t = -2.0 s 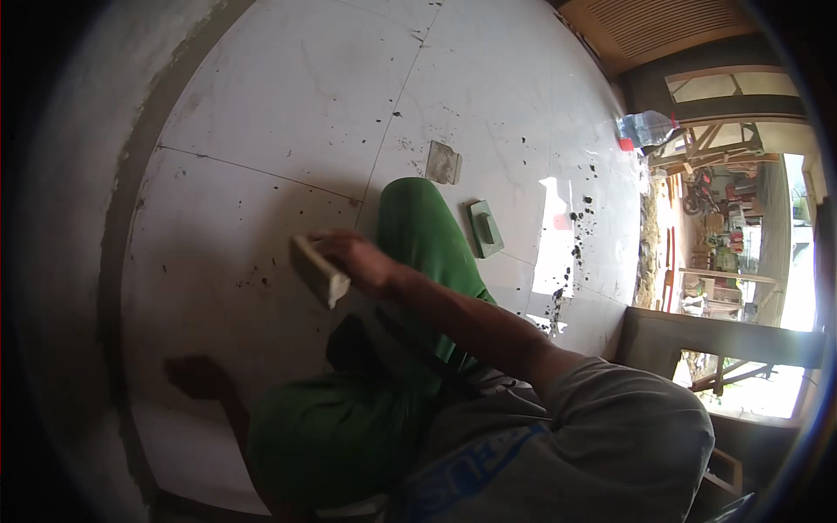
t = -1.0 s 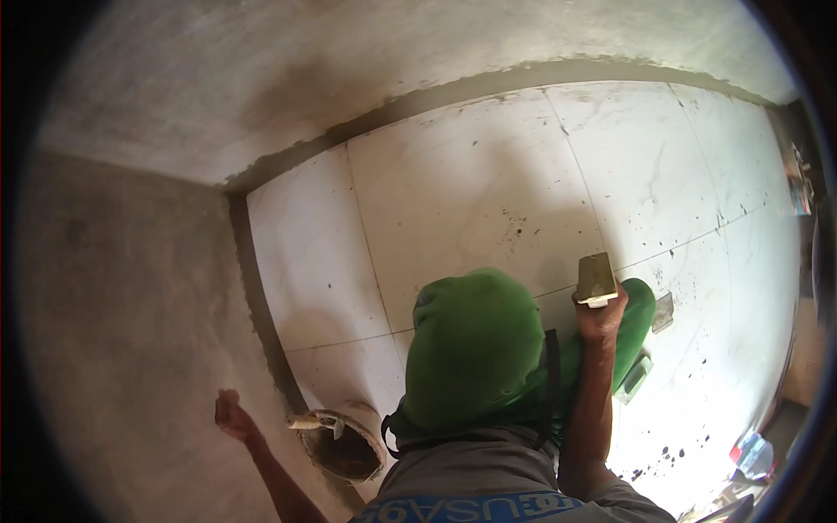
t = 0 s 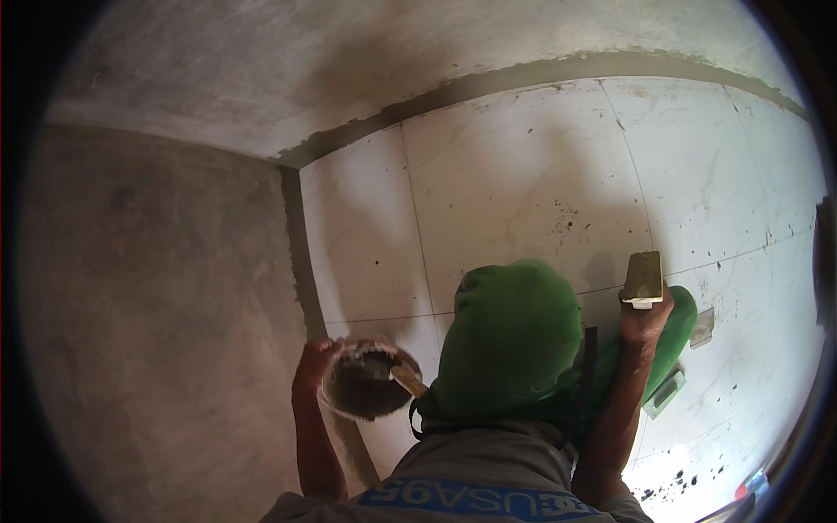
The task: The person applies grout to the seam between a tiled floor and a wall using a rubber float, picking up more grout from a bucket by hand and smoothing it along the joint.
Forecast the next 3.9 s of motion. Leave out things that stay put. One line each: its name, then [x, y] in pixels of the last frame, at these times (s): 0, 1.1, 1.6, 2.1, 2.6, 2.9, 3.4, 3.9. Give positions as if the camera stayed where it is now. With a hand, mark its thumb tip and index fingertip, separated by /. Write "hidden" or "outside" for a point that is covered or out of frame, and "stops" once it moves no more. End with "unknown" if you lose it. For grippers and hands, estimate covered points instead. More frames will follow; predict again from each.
yellow rubber grout float: [643, 278] [462, 260] [434, 269] [408, 278] [414, 274] [415, 283] [444, 235] [588, 148]
grout bucket with wooden-handled trowel: [369, 379] [370, 262] [377, 256] [378, 255] [386, 257] [393, 257] [366, 271] [361, 280]
left hand: [340, 344]/[340, 347] [306, 251]/[318, 256] [321, 233]/[332, 250] [320, 235]/[331, 251] [326, 238]/[338, 257] [334, 244]/[346, 260] [319, 287]/[313, 277] [291, 260]/[295, 252]
right hand: [658, 280]/[648, 269] [450, 254]/[446, 245] [397, 260]/[410, 254] [396, 264]/[406, 267] [403, 265]/[415, 263] [396, 275]/[410, 270] [448, 213]/[427, 225] [602, 148]/[589, 135]

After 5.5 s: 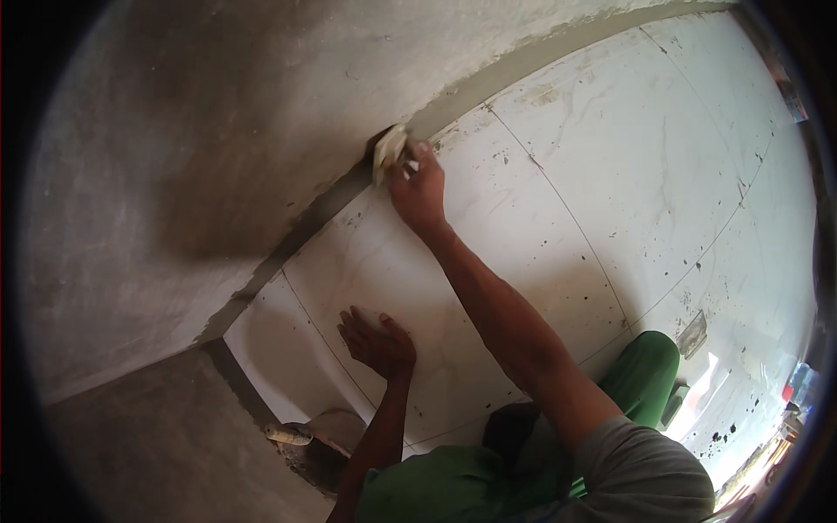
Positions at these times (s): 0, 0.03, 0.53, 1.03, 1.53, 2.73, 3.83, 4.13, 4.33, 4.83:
yellow rubber grout float: [388, 153] [382, 159] [448, 110] [430, 127] [475, 94] [408, 126] [398, 118] [370, 151] [455, 102] [404, 115]
right hand: [399, 154]/[409, 134] [388, 163]/[398, 142] [447, 112]/[457, 100] [431, 132]/[439, 117] [480, 92]/[480, 87] [423, 118]/[439, 105] [402, 117]/[424, 105] [376, 146]/[401, 131] [470, 87]/[460, 95] [410, 113]/[435, 103]

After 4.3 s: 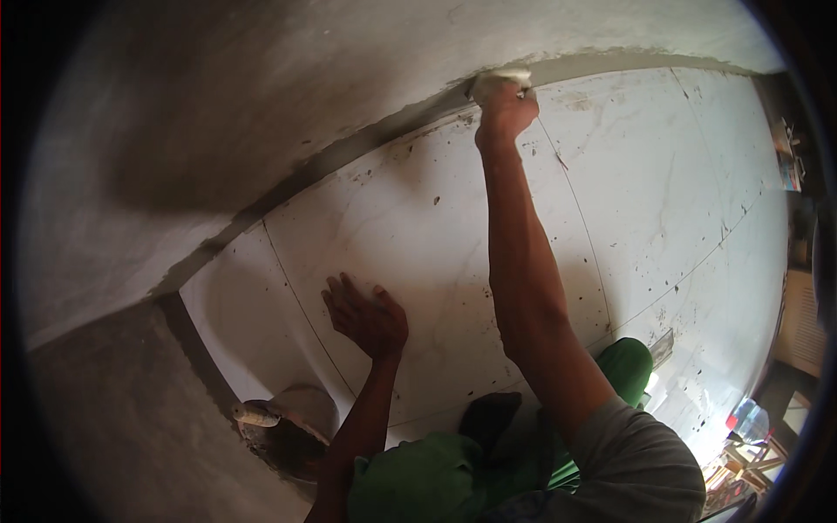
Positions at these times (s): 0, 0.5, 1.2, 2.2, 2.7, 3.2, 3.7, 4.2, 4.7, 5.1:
yellow rubber grout float: [500, 82] [450, 79] [485, 71] [502, 81] [545, 74] [438, 117] [506, 85] [309, 261] [527, 336] [530, 376]
left hand: [376, 288]/[342, 276] [376, 290]/[340, 277] [379, 287]/[344, 276] [379, 287]/[347, 271] [376, 290]/[342, 275] [369, 292]/[337, 276] [376, 290]/[342, 277] [379, 294]/[334, 284] [371, 284]/[341, 271] [507, 390]/[516, 375]
right hand: [521, 73]/[505, 77] [460, 79]/[483, 77] [489, 63]/[492, 64] [508, 75]/[506, 79] [554, 70]/[544, 71] [452, 112]/[440, 123] [521, 80]/[510, 81] [317, 250]/[315, 248] [557, 327]/[522, 316] [547, 388]/[521, 375]

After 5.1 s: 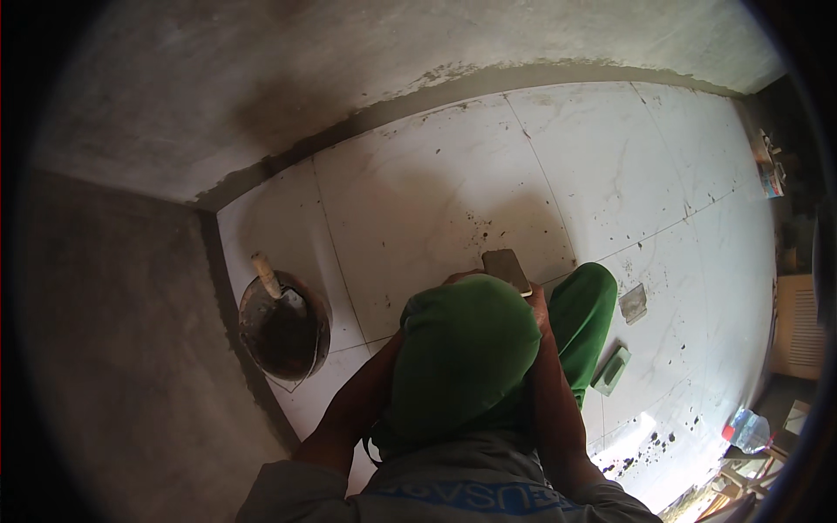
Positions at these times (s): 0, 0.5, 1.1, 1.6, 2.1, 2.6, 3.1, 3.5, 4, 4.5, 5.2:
yellow rubber grout float: [506, 272] [497, 265] [494, 241] [480, 259] [473, 261] [476, 258] [450, 246] [431, 258] [432, 188] [524, 136] [567, 210]
gray flat scraper: [633, 303] [633, 303] [633, 303] [633, 303] [633, 303] [633, 303] [633, 303] [633, 303] [633, 298] [637, 258] [633, 230]
left hand: [488, 287]/[496, 282] [462, 278]/[473, 277] [494, 238]/[488, 233] [483, 268]/[477, 251] [469, 267]/[464, 255] [473, 258]/[467, 252] [446, 233]/[449, 232] [432, 261]/[430, 248] [425, 190]/[432, 183] [525, 116]/[523, 130] [587, 201]/[577, 190]
right hand: [521, 282]/[499, 274] [518, 273]/[492, 273] [525, 253]/[525, 246] [487, 254]/[488, 248] [479, 255]/[478, 252] [484, 245]/[483, 242] [534, 230]/[528, 233] [646, 346]/[650, 344] [631, 299]/[639, 314] [625, 269]/[627, 268] [633, 238]/[628, 235]

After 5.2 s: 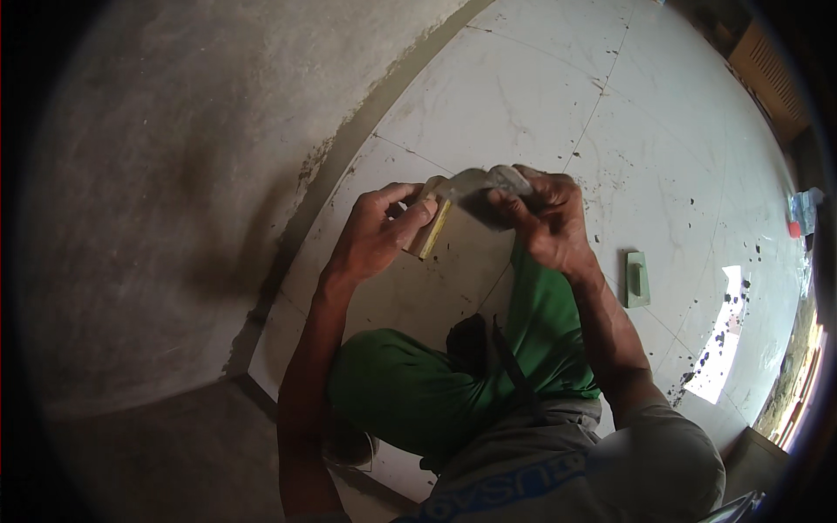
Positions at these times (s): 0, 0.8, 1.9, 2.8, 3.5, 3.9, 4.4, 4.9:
yellow rubber grout float: [430, 220] [441, 237] [429, 232] [392, 205] [393, 216] [383, 206] [361, 202] [373, 207]
gray flat scraper: [481, 195] [518, 215] [474, 203] [415, 218] [425, 220] [432, 251] [412, 274] [423, 238]
left hand: [432, 203]/[433, 192] [439, 229]/[454, 206] [418, 211]/[439, 210] [368, 202]/[395, 194] [385, 203]/[388, 202] [367, 201]/[382, 197] [326, 214]/[351, 191] [346, 216]/[368, 199]
right hand: [499, 194]/[493, 196] [534, 198]/[527, 196] [494, 197]/[490, 196] [428, 228]/[409, 223] [448, 226]/[423, 218] [461, 272]/[423, 271] [437, 270]/[424, 277] [444, 240]/[433, 236]

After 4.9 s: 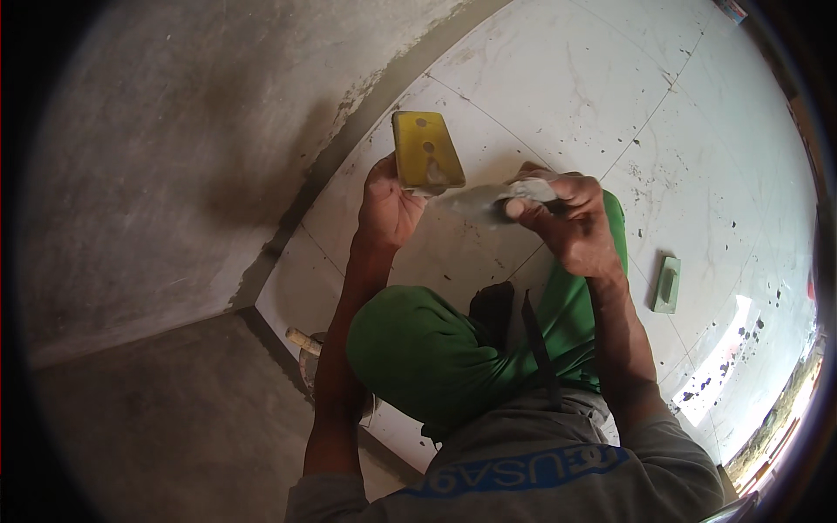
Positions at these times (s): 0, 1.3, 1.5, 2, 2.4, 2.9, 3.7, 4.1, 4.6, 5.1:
yellow rubber grout float: [426, 152] [440, 168] [445, 171] [468, 195] [463, 200] [463, 191] [459, 194] [460, 199] [446, 180] [417, 162]
gray flat scraper: [494, 200] [544, 162] [501, 211] [548, 186] [517, 203] [554, 174] [524, 167] [496, 192] [550, 164] [541, 200]
left hand: [394, 157]/[421, 143] [407, 176]/[432, 152] [416, 173]/[443, 149] [456, 178]/[477, 169] [462, 183]/[472, 174] [454, 177]/[469, 167] [421, 168]/[461, 163] [428, 171]/[465, 168] [398, 177]/[443, 167] [366, 168]/[400, 149]
right hand: [509, 205]/[498, 198] [542, 172]/[535, 162] [519, 218]/[509, 210] [571, 192]/[554, 184] [545, 215]/[535, 213] [571, 169]/[561, 175] [549, 170]/[531, 166] [533, 186]/[522, 176] [559, 165]/[551, 161] [555, 187]/[548, 193]

